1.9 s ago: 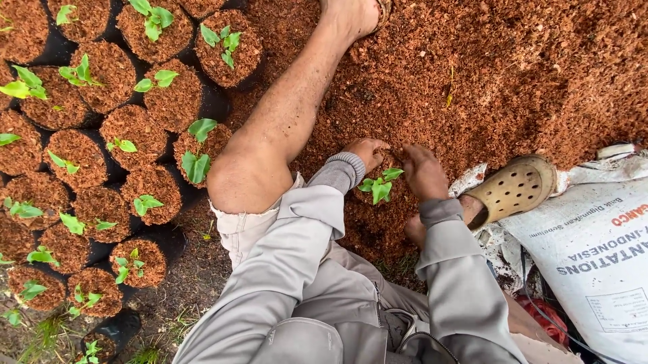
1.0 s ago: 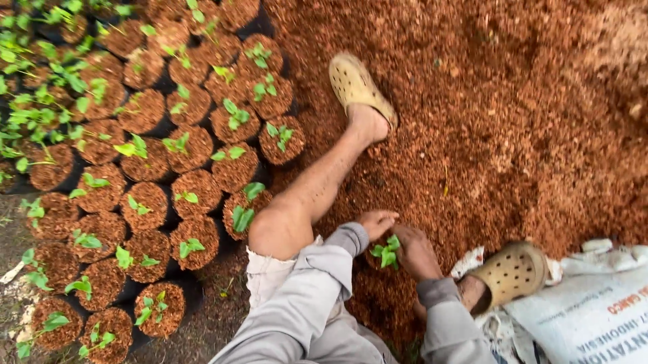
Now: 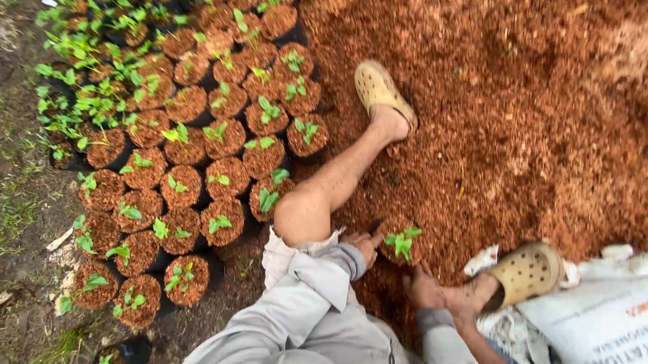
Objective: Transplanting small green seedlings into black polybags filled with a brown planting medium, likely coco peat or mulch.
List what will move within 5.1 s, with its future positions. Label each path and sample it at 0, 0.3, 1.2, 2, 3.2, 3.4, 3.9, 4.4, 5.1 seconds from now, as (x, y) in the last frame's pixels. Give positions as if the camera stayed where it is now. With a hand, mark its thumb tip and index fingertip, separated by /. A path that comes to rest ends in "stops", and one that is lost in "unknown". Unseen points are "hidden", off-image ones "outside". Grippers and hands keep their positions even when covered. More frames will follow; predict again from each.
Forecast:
left hand: (372, 255)/(381, 237) (373, 262)/(380, 245) (390, 250)/(379, 214) (394, 226)/(395, 212) (394, 222)/(397, 211) (393, 223)/(396, 212) (383, 249)/(381, 220) (378, 250)/(368, 224) (386, 241)/(374, 227)
right hand: (407, 279)/(414, 266) (396, 285)/(399, 273) (427, 261)/(439, 244) (434, 221)/(436, 216) (416, 255)/(427, 240) (419, 255)/(431, 238) (408, 261)/(422, 239) (407, 291)/(412, 269) (405, 288)/(408, 281)

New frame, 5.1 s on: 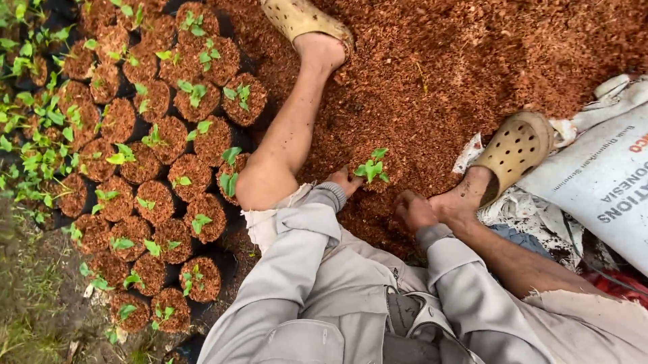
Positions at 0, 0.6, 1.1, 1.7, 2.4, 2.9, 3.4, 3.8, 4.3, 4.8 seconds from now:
filled black polybag with green seedling: (374, 171) (375, 171) (380, 172) (381, 176) (376, 174) (376, 179) (380, 176) (371, 179) (383, 183) (417, 168)
left hand: (358, 178)/(345, 168) (374, 188)/(345, 165) (365, 181)/(349, 165) (361, 157)/(358, 145) (369, 157)/(376, 147) (359, 173)/(347, 164) (362, 173)/(350, 161) (336, 79)/(332, 71) (320, 34)/(344, 33) (389, 144)/(380, 145)
right hand: (396, 212)/(397, 205) (388, 188)/(392, 170) (400, 164)/(402, 157) (407, 181)/(407, 173) (381, 165)/(386, 157) (389, 183)/(405, 178) (396, 180)/(399, 184) (390, 182)/(394, 181) (403, 189)/(404, 197) (447, 189)/(445, 192)

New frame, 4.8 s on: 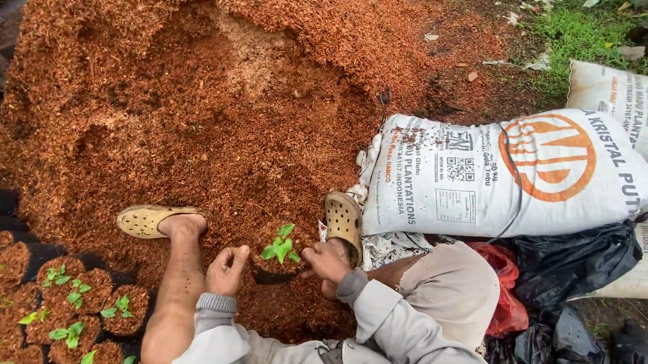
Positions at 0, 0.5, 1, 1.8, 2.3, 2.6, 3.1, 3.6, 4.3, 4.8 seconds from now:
filled black polybag with green seedling: (278, 253) (274, 256) (249, 257) (263, 258) (257, 250) (287, 235) (249, 256) (265, 264) (258, 255) (252, 258)
left hand: (244, 251)/(244, 256) (244, 262)/(255, 255) (217, 272)/(222, 272) (232, 267)/(243, 259) (232, 264)/(244, 251) (260, 274)/(263, 259) (217, 266)/(228, 263) (235, 270)/(249, 261) (227, 269)/(243, 258) (220, 265)/(233, 260)
right hand: (303, 252)/(311, 255) (289, 256)/(298, 265) (234, 275)/(236, 248) (216, 274)/(211, 253) (221, 338)/(200, 323) (192, 339)/(172, 318) (232, 317)/(209, 298) (243, 297)/(224, 257) (248, 312)/(231, 288) (198, 324)/(184, 293)

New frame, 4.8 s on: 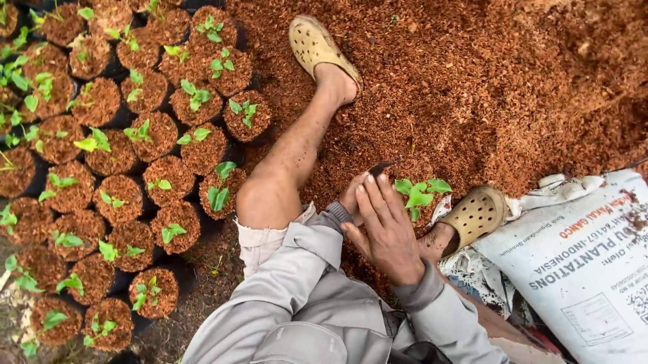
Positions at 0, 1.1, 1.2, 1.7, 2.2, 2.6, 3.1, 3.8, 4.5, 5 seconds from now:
filled black polybag with green seedling: (400, 192) (385, 207) (381, 219) (391, 231) (392, 223) (407, 217) (396, 206) (392, 206) (403, 199) (411, 201)
left hand: (368, 170)/(379, 175) (371, 183)/(377, 188) (370, 187)/(371, 196) (387, 196)/(380, 200) (384, 209)/(389, 193) (396, 223)/(370, 208) (386, 208)/(367, 207) (375, 204)/(359, 199) (384, 202)/(374, 203) (383, 203)/(377, 206)
right hand: (345, 223)/(358, 187) (448, 244)/(458, 227) (450, 233)/(453, 211) (423, 226)/(417, 216) (414, 224)/(420, 221) (434, 219)/(433, 220) (420, 214)/(422, 211) (411, 210)/(419, 208) (427, 204)/(424, 206) (448, 202)/(447, 218)

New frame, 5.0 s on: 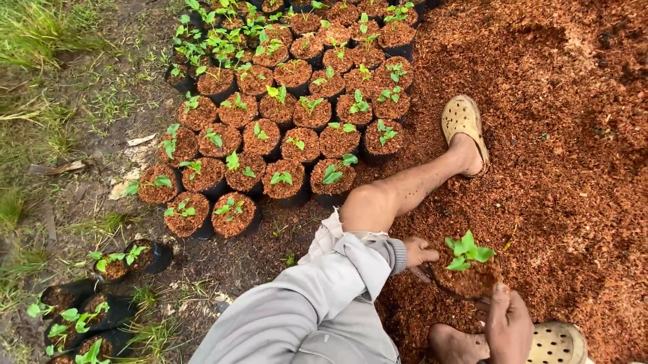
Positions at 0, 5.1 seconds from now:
filled black polybag with green seedling: (466, 271) (147, 233)
left hand: (437, 258)/(428, 258) (157, 220)/(177, 223)

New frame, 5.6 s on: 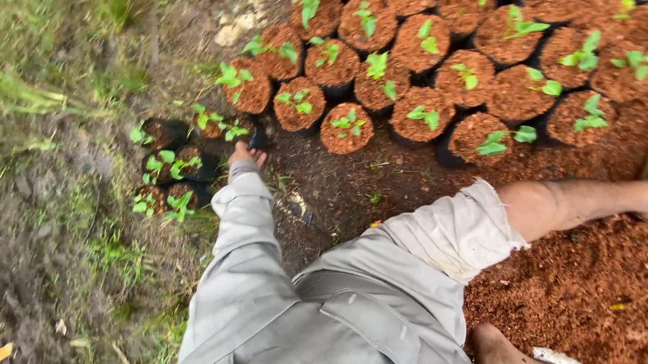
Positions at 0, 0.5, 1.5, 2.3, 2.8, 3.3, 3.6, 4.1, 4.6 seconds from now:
small partly filled black polybag with seedling: (246, 133) (268, 186) (296, 212) (313, 200) (313, 200) (313, 200) (313, 200) (313, 200) hidden
left hand: (244, 143)/(248, 148) (264, 194)/(264, 201) outside outside (581, 354)/(570, 344) (604, 350)/(596, 344) (601, 344)/(590, 338) (587, 337)/(583, 334) (569, 335)/(564, 331)

